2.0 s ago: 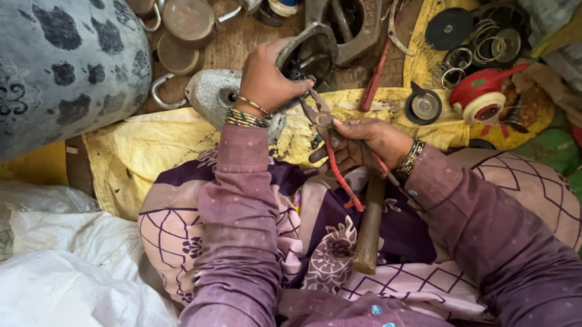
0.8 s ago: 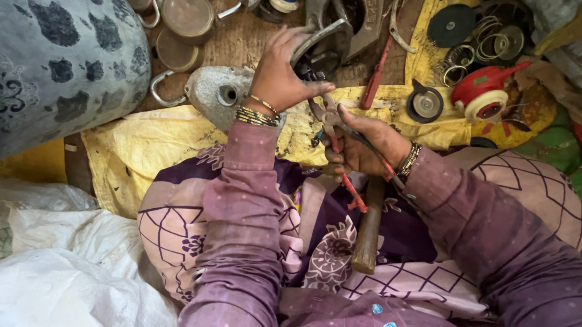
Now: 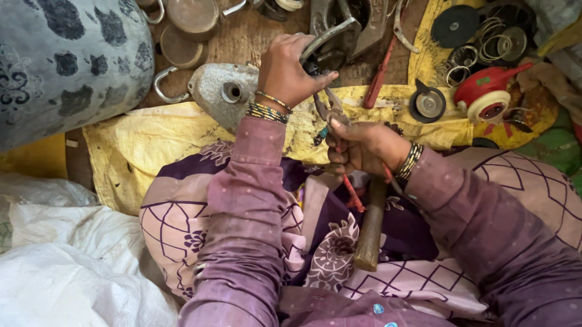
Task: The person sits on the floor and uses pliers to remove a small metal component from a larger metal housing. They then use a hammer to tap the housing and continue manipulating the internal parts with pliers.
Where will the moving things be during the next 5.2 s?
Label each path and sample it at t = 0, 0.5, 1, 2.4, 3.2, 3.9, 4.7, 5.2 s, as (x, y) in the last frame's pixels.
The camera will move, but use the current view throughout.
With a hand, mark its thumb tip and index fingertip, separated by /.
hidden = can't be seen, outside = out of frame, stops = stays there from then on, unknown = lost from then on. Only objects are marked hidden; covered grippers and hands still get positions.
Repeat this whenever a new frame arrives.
red-handled pliers: (346, 144) (346, 144) (345, 132) (343, 142) stops
right hand: (336, 121)/(338, 141) (332, 128)/(333, 146) (331, 133)/(343, 140) (340, 120)/(326, 139) (342, 126)/(328, 143) (336, 125)/(338, 145) (338, 132)/(333, 145) (339, 130)/(330, 149)

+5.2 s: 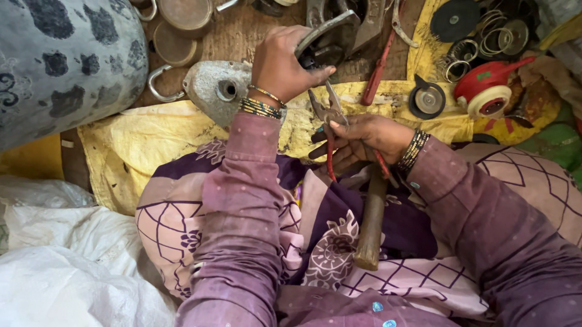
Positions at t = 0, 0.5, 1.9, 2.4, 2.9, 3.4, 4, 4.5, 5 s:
dark grey cast metal housing: (325, 40) (329, 43) (316, 47) (325, 41) (328, 41) (338, 41) (322, 42) stops
right hand: (336, 125)/(327, 144) (337, 117)/(331, 137) (331, 126)/(325, 148) (332, 120)/(323, 145) (334, 117)/(331, 142) (331, 121)/(341, 143) (332, 126)/(334, 144) (334, 120)/(324, 142) (345, 117)/(335, 137)

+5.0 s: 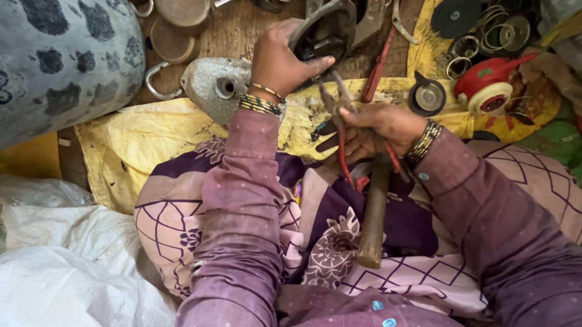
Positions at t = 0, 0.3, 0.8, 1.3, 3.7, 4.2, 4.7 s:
dark grey cast metal housing: (324, 34) (328, 32) (332, 31) (339, 30) hidden hidden (323, 52)
red-handled pliers: (351, 125) (345, 130) (345, 131) (348, 113) (347, 133) (348, 131) (351, 132)
right hand: (346, 113)/(335, 132) (338, 118)/(330, 141) (339, 111)/(337, 135) (335, 120)/(355, 131) (342, 119)/(342, 144) (345, 113)/(341, 138) (346, 110)/(340, 132)

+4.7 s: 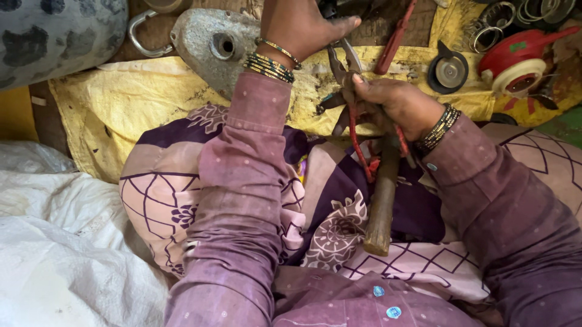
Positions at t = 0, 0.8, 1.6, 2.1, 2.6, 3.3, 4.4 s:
dark grey cast metal housing: (336, 7) (349, 8) (337, 9) (316, 7) (293, 5) (298, 19) outside
red-handled pliers: (361, 104) (362, 86) (356, 105) (367, 101) (477, 12) (405, 45) (379, 84)
right hand: (358, 79)/(349, 103) (347, 89)/(366, 100) (352, 88)/(338, 110) (360, 81)/(353, 103) outside (404, 64)/(395, 44) (380, 83)/(381, 87)

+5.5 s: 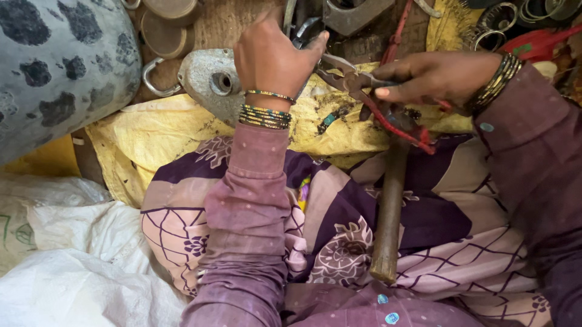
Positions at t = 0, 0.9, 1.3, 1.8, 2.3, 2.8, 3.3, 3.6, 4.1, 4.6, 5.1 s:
dark grey cast metal housing: (302, 27) (302, 26) (320, 23) (328, 28) (326, 27) (323, 25) (322, 27) (321, 26) (310, 27) (307, 28) (328, 31)
red-handled pliers: (377, 94) (374, 81) (401, 80) (438, 78) stops
left hand: (323, 36)/(286, 12) (324, 38)/(289, 9) (339, 42)/(303, 27) (345, 46)/(309, 35) (340, 47)/(304, 35) (340, 47)/(302, 34) (339, 48)/(302, 34) (337, 47)/(301, 32) (324, 22)/(296, 37) (321, 19)/(301, 13) (351, 31)/(316, 13)
right hand: (384, 97)/(375, 83) (396, 100)/(357, 57) (372, 81)/(377, 61) (348, 64)/(343, 70) (344, 69)/(340, 65) (348, 70)/(346, 61) (347, 71)/(339, 66) (344, 80)/(343, 61) (340, 76)/(335, 71) (337, 90)/(327, 72) (335, 79)/(328, 71)

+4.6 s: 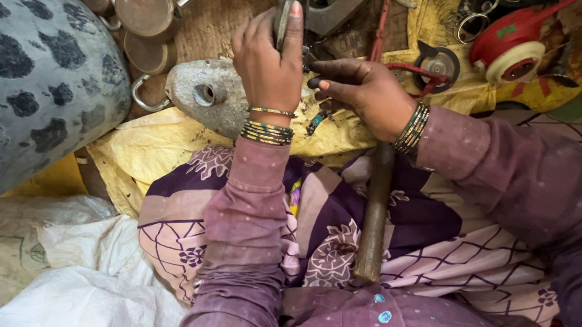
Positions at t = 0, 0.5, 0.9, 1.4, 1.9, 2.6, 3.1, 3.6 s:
dark grey cast metal housing: (286, 27) (307, 28) (308, 27) (290, 21) (293, 24) stops
left hand: (297, 17)/(279, 12) (329, 26)/(294, 11) (324, 25)/(296, 15) (310, 19)/(291, 20) (312, 19)/(292, 19) (313, 21)/(293, 19) stops
right hand: (323, 87)/(312, 69) (321, 76)/(314, 67) (320, 87)/(326, 45) (347, 57)/(336, 39) (340, 72)/(324, 55) (330, 80)/(325, 60) (325, 78)/(328, 60) (316, 81)/(320, 71)

